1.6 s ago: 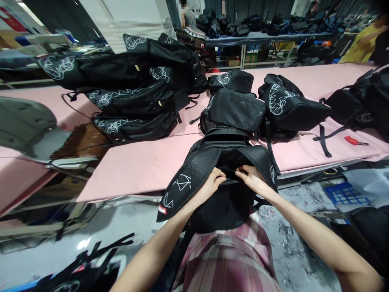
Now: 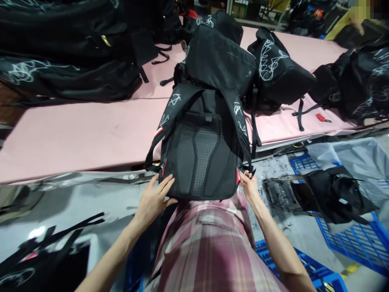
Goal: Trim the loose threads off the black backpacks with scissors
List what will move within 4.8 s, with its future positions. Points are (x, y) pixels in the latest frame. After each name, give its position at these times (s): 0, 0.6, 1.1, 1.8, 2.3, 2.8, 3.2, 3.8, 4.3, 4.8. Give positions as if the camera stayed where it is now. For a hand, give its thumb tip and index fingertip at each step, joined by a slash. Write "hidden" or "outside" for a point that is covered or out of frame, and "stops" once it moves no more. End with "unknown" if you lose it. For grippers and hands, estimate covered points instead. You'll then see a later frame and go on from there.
black backpack with white scribbles: (204, 146) (214, 151) (213, 153) (217, 153) (218, 154) (225, 157) (227, 158) (229, 161) (230, 166) (225, 162)
small thread scissors: (250, 174) (268, 195) (262, 186) (256, 195) (258, 200) (259, 203) (258, 210) (248, 213) (246, 205) (261, 174)
left hand: (176, 196)/(177, 181) (197, 205)/(198, 193) (185, 199)/(182, 190) (191, 182)/(188, 190) (192, 183)/(190, 191) (198, 177)/(195, 191) (202, 179)/(197, 196) (200, 194)/(194, 198) (230, 208)/(232, 206) (227, 192)/(227, 196)
right hand: (241, 173)/(246, 177) (259, 191)/(257, 190) (258, 185)/(258, 185) (251, 195)/(255, 190) (254, 198)/(255, 192) (257, 201)/(254, 201) (257, 207)/(252, 200) (250, 210)/(244, 212) (250, 200)/(241, 202) (268, 183)/(270, 174)

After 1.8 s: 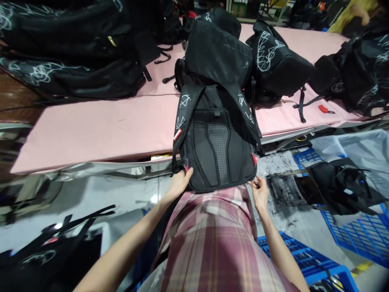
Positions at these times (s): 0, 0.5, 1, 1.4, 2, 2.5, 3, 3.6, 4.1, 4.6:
black backpack with white scribbles: (218, 142) (218, 143) (224, 144) (225, 144) (228, 148) (226, 146) (219, 134) (218, 133) (221, 136) (221, 137)
small thread scissors: (256, 182) (258, 187) (257, 187) (257, 193) (247, 197) (242, 182) (253, 147) (252, 151) (269, 155) (269, 152)
left hand: (192, 169)/(190, 177) (194, 170)/(192, 179) (198, 162)/(196, 177) (202, 164)/(198, 180) (201, 178)/(196, 183) (227, 186)/(230, 186) (220, 157)/(219, 163) (229, 161)/(231, 167) (232, 165)/(236, 170) (230, 164)/(234, 172)
right hand: (251, 182)/(255, 178) (254, 185)/(255, 180) (255, 183)/(253, 185) (255, 191)/(250, 184) (249, 195)/(243, 196) (246, 178)/(237, 179) (259, 154)/(262, 146) (257, 153)/(257, 150) (262, 157)/(265, 158) (263, 156)/(262, 156)

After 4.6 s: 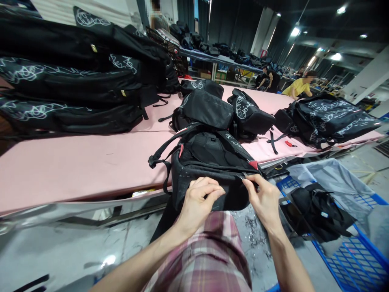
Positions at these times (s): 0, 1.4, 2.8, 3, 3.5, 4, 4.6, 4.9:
black backpack with white scribbles: (213, 169) (223, 114) (216, 156) (218, 160) (220, 164) (208, 172) (196, 182) (197, 177)
small thread scissors: (248, 178) (184, 111) (259, 153) (259, 149) (255, 160) (198, 199) (241, 196) (242, 195)
left hand: (221, 189)/(224, 196) (158, 113)/(166, 124) (192, 162)/(175, 152) (193, 170)/(175, 157) (202, 185)/(184, 169) (183, 205)/(178, 195) unknown
right hand: (244, 182)/(244, 182) (185, 111)/(187, 110) (253, 146)/(256, 142) (250, 146)/(252, 144) (245, 154)/(246, 161) (199, 195)/(191, 199) (232, 195)/(236, 202) (236, 193)/(239, 201)

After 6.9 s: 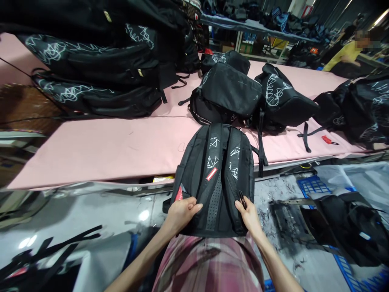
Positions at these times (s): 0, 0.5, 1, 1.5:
small thread scissors: (242, 200) (238, 202) (260, 160) (259, 146)
left hand: (199, 205)/(188, 211) (193, 214)/(179, 223) (179, 164)/(176, 171) (172, 138)/(170, 134)
right hand: (236, 202)/(237, 206) (232, 203)/(232, 204) (251, 162)/(249, 165) (255, 144)/(253, 143)

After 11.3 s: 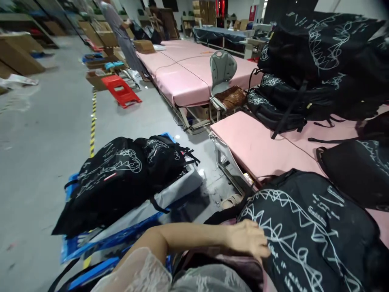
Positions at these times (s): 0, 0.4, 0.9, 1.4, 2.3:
small thread scissors: hidden outside outside outside (363, 288)
black backpack with white scribbles: (310, 235) (323, 204) (325, 204) (335, 202) (304, 206)
left hand: (268, 259)/(266, 250) (322, 203)/(314, 190) (329, 198)/(319, 187) (361, 190)/(341, 184) (279, 239)/(280, 232)

